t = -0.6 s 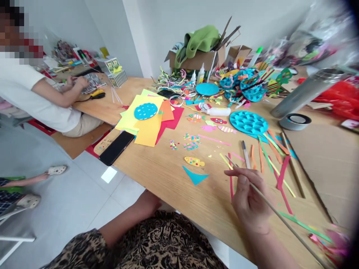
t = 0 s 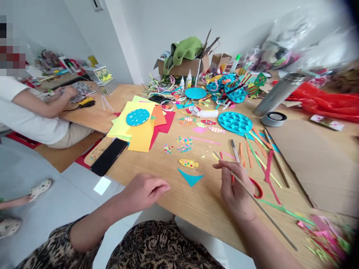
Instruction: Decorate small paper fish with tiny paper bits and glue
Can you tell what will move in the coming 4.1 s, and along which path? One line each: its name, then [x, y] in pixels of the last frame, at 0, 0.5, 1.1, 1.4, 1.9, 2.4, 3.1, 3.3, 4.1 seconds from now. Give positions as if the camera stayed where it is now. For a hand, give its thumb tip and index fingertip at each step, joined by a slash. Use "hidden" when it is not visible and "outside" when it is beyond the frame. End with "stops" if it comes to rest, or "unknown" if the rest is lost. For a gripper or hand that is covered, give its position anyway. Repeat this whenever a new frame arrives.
long thin wooden stick: [251, 196] [210, 185] [217, 123] [188, 125] [180, 129] [180, 131] [182, 129] [186, 125] [187, 122]
left hand: [167, 186]/[169, 191] [188, 182]/[181, 176] [188, 186]/[179, 182] [189, 182]/[178, 180] [188, 184]/[176, 181] [187, 181]/[176, 181] [188, 182]/[177, 181] [182, 169]/[172, 171] [171, 160]/[166, 162]
right hand: [222, 170]/[219, 162] [207, 172]/[197, 162] [188, 129]/[184, 133] [169, 134]/[169, 141] [168, 139]/[169, 147] [168, 142]/[169, 149] [169, 140]/[171, 148] [171, 136]/[173, 145] [171, 134]/[173, 143]

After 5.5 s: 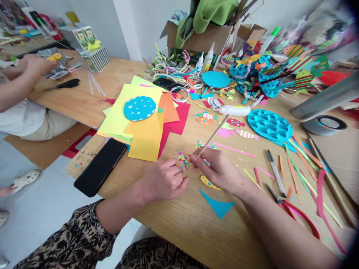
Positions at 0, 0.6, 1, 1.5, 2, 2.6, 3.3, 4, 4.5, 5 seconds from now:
long thin wooden stick: [208, 142] [209, 142] [208, 144] [206, 146] [202, 153] [276, 157] [271, 179] [265, 179] [260, 177] [258, 177]
yellow dotted paper fish: [209, 183] [209, 183] [209, 183] [209, 183] [209, 183] [209, 183] [220, 184] [216, 183] stops
left hand: [188, 178]/[178, 181] [184, 177]/[178, 181] [184, 178]/[177, 181] [183, 178]/[177, 182] [180, 176]/[174, 182] [181, 175]/[179, 181] [216, 216]/[212, 212] [213, 227]/[210, 209] stops
right hand: [191, 157]/[194, 168] [191, 157]/[193, 168] [190, 158]/[193, 169] [189, 160]/[190, 169] [187, 164]/[186, 171] [229, 168]/[222, 179] [238, 182]/[232, 192] [234, 183]/[230, 192] [232, 182]/[229, 192] [230, 182]/[227, 191]

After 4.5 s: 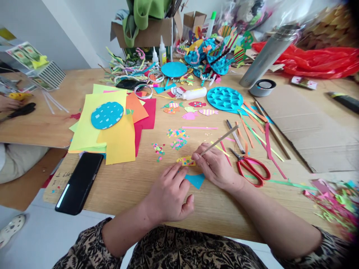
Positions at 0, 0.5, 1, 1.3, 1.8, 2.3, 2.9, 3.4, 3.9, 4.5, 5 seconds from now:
long thin wooden stick: [214, 144] [213, 144] [208, 144] [205, 142] [209, 139] [215, 139] [214, 139] [217, 137] [219, 136] stops
right hand: [195, 156]/[196, 165] [195, 156]/[195, 164] [192, 156]/[194, 164] [190, 156]/[193, 164] [191, 154]/[194, 162] [195, 152]/[196, 161] [195, 152]/[196, 161] [197, 149]/[198, 159] stops

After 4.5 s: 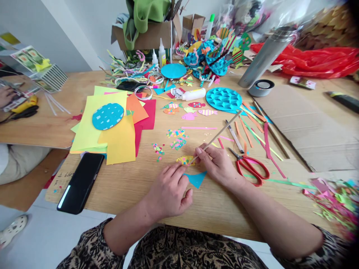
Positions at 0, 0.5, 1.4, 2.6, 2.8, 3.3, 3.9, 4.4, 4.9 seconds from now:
long thin wooden stick: [217, 136] [218, 136] [230, 132] [238, 141] [242, 138] [251, 134] [218, 165] [221, 159] [221, 159]
left hand: [191, 191]/[187, 182] [190, 190]/[187, 181] [186, 185]/[186, 185] [181, 170]/[183, 171] [172, 165]/[175, 166] [166, 166]/[170, 169] [157, 158]/[164, 158] [165, 156]/[176, 151] [160, 145]/[171, 136]
right hand: [196, 150]/[196, 160] [197, 150]/[196, 159] [209, 140]/[204, 150] [205, 156]/[198, 165] [211, 149]/[203, 158] [218, 143]/[209, 152] [207, 147]/[200, 146] [211, 131]/[200, 131] [200, 98]/[193, 93]

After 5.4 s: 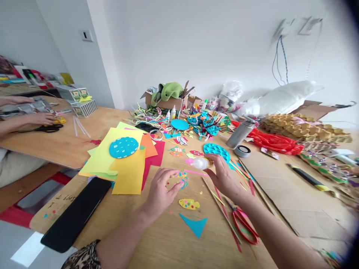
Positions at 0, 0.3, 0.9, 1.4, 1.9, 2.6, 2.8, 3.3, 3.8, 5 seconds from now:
white glue bottle with yellow label: [201, 163] [192, 180] [195, 183] [231, 174] [213, 183] [206, 187] [205, 187] [205, 187] [205, 187] [206, 190]
left hand: [181, 182]/[180, 173] [194, 195]/[187, 177] [187, 187]/[187, 177] [176, 189]/[183, 190] [176, 198]/[184, 206] [180, 210]/[186, 212] [181, 210]/[187, 212] [180, 210]/[189, 212] [180, 210]/[190, 212] [180, 209]/[186, 213]
right hand: [206, 168]/[204, 158] [196, 188]/[196, 178] [197, 193]/[195, 178] [242, 172]/[234, 169] [203, 184]/[206, 180] [193, 193]/[197, 188] [192, 194]/[197, 189] [192, 194]/[196, 189] [192, 194]/[197, 186] [197, 204]/[194, 186]

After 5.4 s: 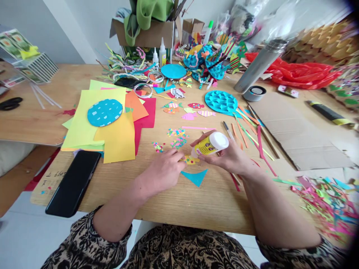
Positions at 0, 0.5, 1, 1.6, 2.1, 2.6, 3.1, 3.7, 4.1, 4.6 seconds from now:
right hand: [198, 159]/[197, 144] [197, 155]/[196, 139] [195, 159]/[193, 143] [192, 158]/[192, 145] [191, 157]/[193, 147] [192, 151]/[202, 140] [190, 154]/[203, 143] [200, 161]/[194, 142] [194, 158]/[194, 147] [188, 158]/[198, 149]

